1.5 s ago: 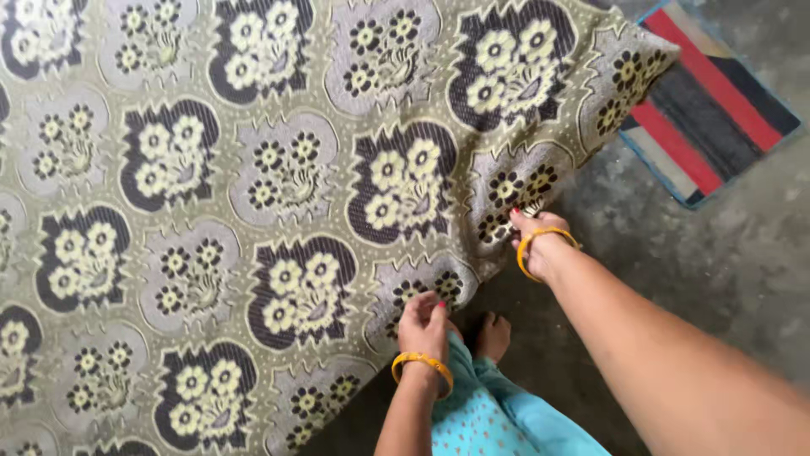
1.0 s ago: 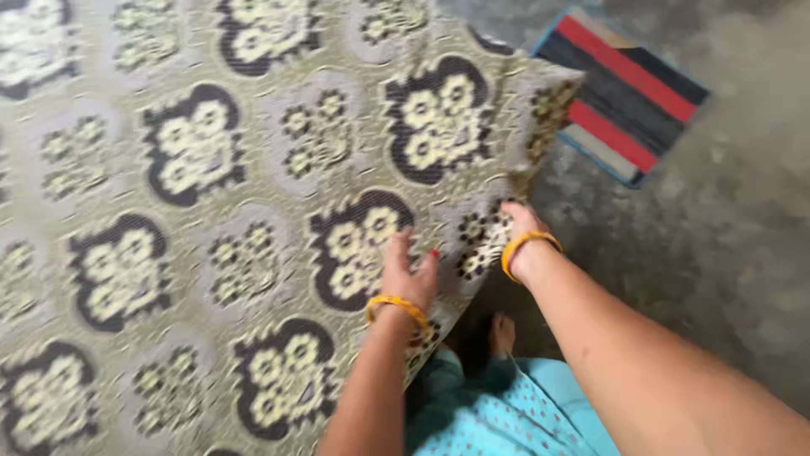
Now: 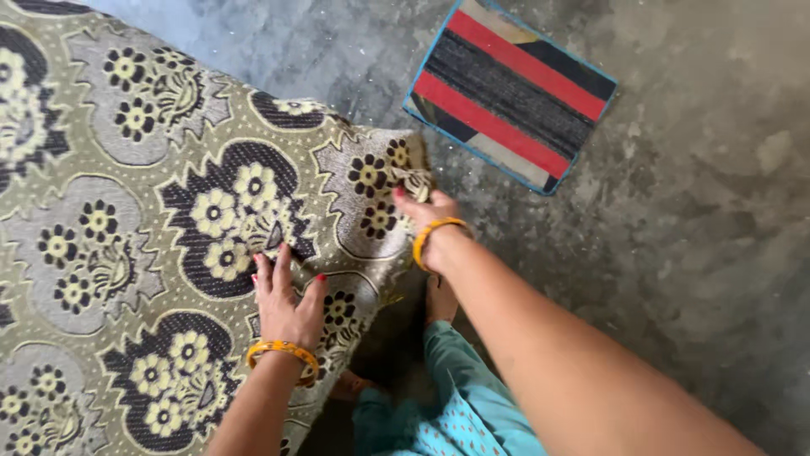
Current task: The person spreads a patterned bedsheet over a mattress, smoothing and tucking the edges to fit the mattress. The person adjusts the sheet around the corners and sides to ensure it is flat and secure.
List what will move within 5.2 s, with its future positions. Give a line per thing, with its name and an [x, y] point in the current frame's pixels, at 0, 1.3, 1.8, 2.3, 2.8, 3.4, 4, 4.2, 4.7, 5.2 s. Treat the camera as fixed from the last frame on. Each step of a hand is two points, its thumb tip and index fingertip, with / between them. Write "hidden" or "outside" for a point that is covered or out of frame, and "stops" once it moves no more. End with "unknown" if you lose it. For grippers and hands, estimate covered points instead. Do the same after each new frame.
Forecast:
floral patterned bedsheet: [165, 247] [81, 309] [96, 296] [26, 261] [31, 222] [35, 187] outside outside outside outside
left hand: [322, 278]/[283, 242] [230, 385]/[260, 357] [249, 401]/[305, 369] [358, 242]/[361, 238] [337, 217]/[310, 142] [316, 203]/[291, 163] [191, 134]/[198, 59] [151, 114]/[171, 57] [207, 126]/[213, 125] [247, 130]/[247, 136]
right hand: [390, 193]/[397, 191] [312, 244]/[336, 243] [345, 241]/[399, 241] [349, 206]/[389, 105] [389, 198]/[388, 174] [386, 218]/[368, 204] [238, 136]/[246, 73] [243, 165]/[255, 111] [298, 185]/[297, 160] [299, 28]/[292, 35]

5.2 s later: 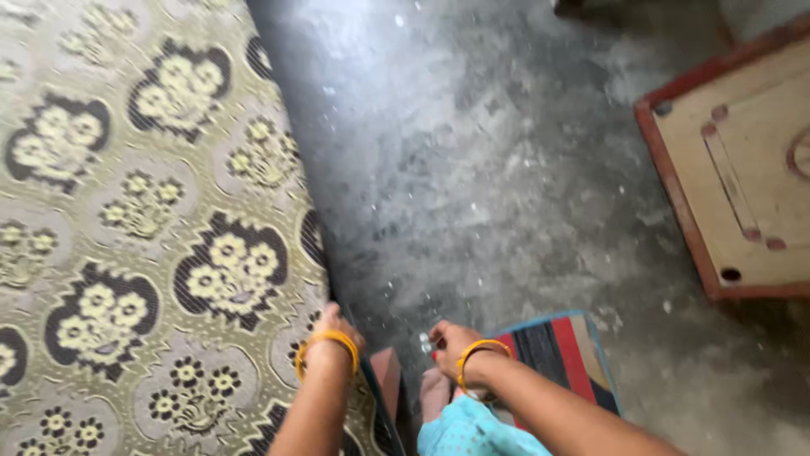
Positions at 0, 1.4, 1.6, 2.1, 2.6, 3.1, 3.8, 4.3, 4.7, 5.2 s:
floral patterned bedsheet: [152, 234] [86, 166] [74, 156] [38, 86] [49, 65] [31, 16] outside outside outside outside
left hand: [352, 352]/[349, 343] [357, 259]/[359, 258] [317, 194]/[322, 188] [266, 76]/[224, 64] [296, 38]/[241, 45] outside outside outside outside outside
right hand: [439, 353]/[432, 338] [320, 197]/[329, 196] [317, 141]/[331, 117] [223, 52]/[256, 48] [266, 59]/[267, 63] outside outside outside outside outside

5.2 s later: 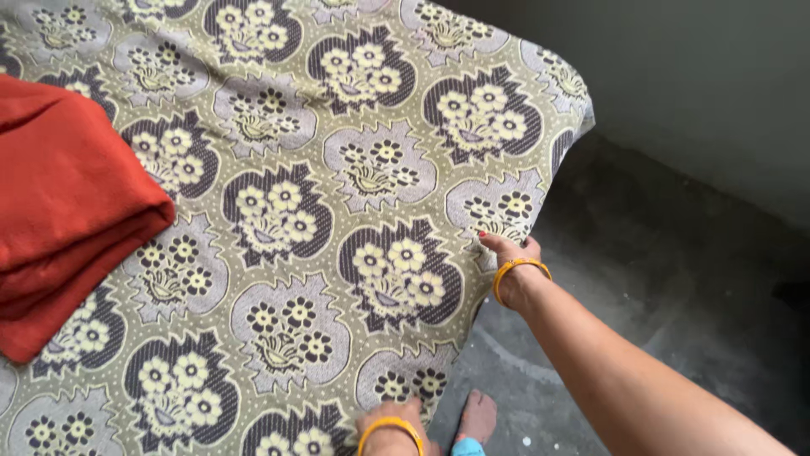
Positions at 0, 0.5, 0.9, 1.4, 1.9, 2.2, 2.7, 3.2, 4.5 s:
floral patterned bedsheet: [291, 222] [307, 177] [362, 127] [386, 107] [396, 100] [394, 97] [463, 89] [477, 78] [483, 60]
left hand: [433, 444]/[416, 397] [457, 351]/[441, 287] [493, 291]/[471, 199] [457, 248]/[460, 206] [457, 234]/[466, 209] [459, 226]/[465, 208] [520, 123]/[514, 77] stops
right hand: [483, 238]/[503, 232] [498, 226]/[499, 210] [526, 169]/[537, 162] [535, 137]/[536, 113] [553, 97]/[548, 98] [536, 111]/[599, 88] [543, 105]/[582, 77] [563, 83]/[587, 85] [579, 89]/[559, 100]

